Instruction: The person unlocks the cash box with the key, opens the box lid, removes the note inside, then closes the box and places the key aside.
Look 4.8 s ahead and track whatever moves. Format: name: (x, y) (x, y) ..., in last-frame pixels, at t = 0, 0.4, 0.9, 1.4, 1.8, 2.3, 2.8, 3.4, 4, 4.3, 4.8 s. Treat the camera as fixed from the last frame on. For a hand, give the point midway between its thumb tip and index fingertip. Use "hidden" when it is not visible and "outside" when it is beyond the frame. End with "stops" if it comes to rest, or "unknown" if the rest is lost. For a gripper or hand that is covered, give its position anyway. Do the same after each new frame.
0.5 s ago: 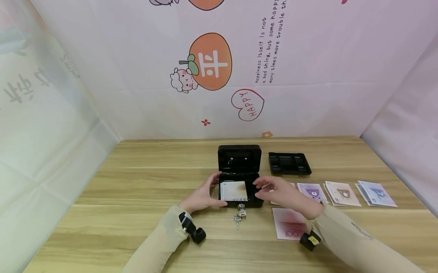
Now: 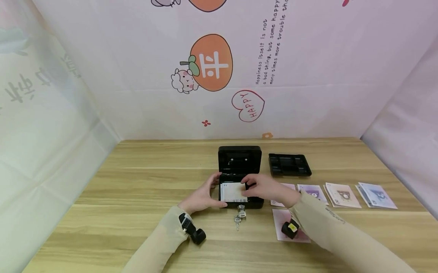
cream banknote stack: (233, 192) (234, 192) (233, 192) (232, 192) (233, 192) (232, 191) (232, 188) (236, 186) (257, 181) (266, 181) (284, 184)
right hand: (245, 189) (242, 192) (241, 193) (241, 193) (242, 189) (243, 188) (243, 185) (250, 182) (271, 178) (281, 177) (297, 182)

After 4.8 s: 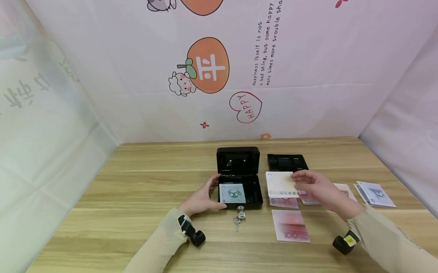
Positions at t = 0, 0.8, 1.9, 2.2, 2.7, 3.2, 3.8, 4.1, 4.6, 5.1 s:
cream banknote stack: (282, 184) (320, 204) (323, 224) (323, 224) (322, 227) (329, 219) stops
right hand: (296, 182) (337, 200) (340, 221) (338, 221) (337, 224) (332, 206) (306, 196) (289, 193) (264, 185) (245, 186)

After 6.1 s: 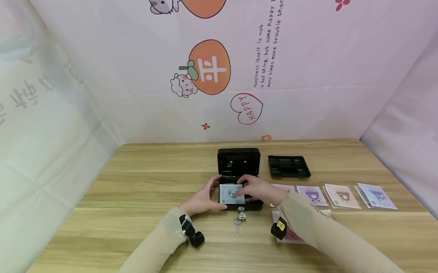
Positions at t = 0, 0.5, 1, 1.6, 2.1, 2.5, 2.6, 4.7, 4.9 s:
green banknote stack: (232, 193) (232, 192) (232, 191) (239, 189) (252, 188) (272, 189) (274, 189) hidden hidden
right hand: (240, 189) (241, 188) (241, 188) (250, 184) (265, 184) (285, 186) (287, 186) unknown

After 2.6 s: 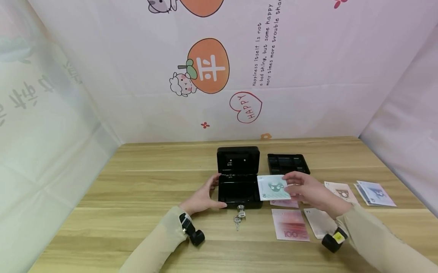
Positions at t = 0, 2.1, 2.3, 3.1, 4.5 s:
green banknote stack: (274, 187) hidden hidden (357, 222) (349, 225)

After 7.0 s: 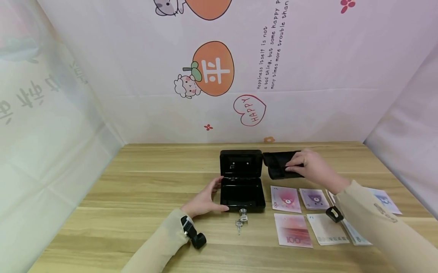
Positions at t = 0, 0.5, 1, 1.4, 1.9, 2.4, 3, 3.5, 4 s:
black coin tray: (285, 165) (284, 174) (262, 185) (247, 188) (242, 190) stops
right hand: (291, 169) (288, 179) (268, 190) (252, 191) (244, 193) (243, 195) (245, 191) (261, 151) (260, 151)

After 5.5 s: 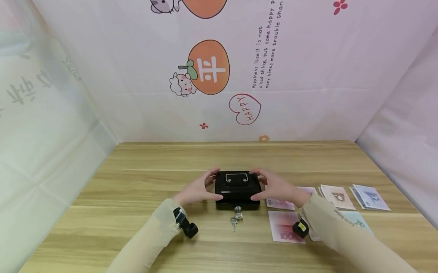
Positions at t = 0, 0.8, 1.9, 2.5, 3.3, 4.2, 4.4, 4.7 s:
silver keys on a ring: (236, 219) (236, 219) (235, 219) (236, 215) (236, 216) (255, 188) (264, 176) (271, 171)
left hand: (225, 182) (232, 189) stops
right hand: (254, 184) (256, 189) (243, 222) (245, 220) (246, 221) (261, 189) (270, 174) (277, 169)

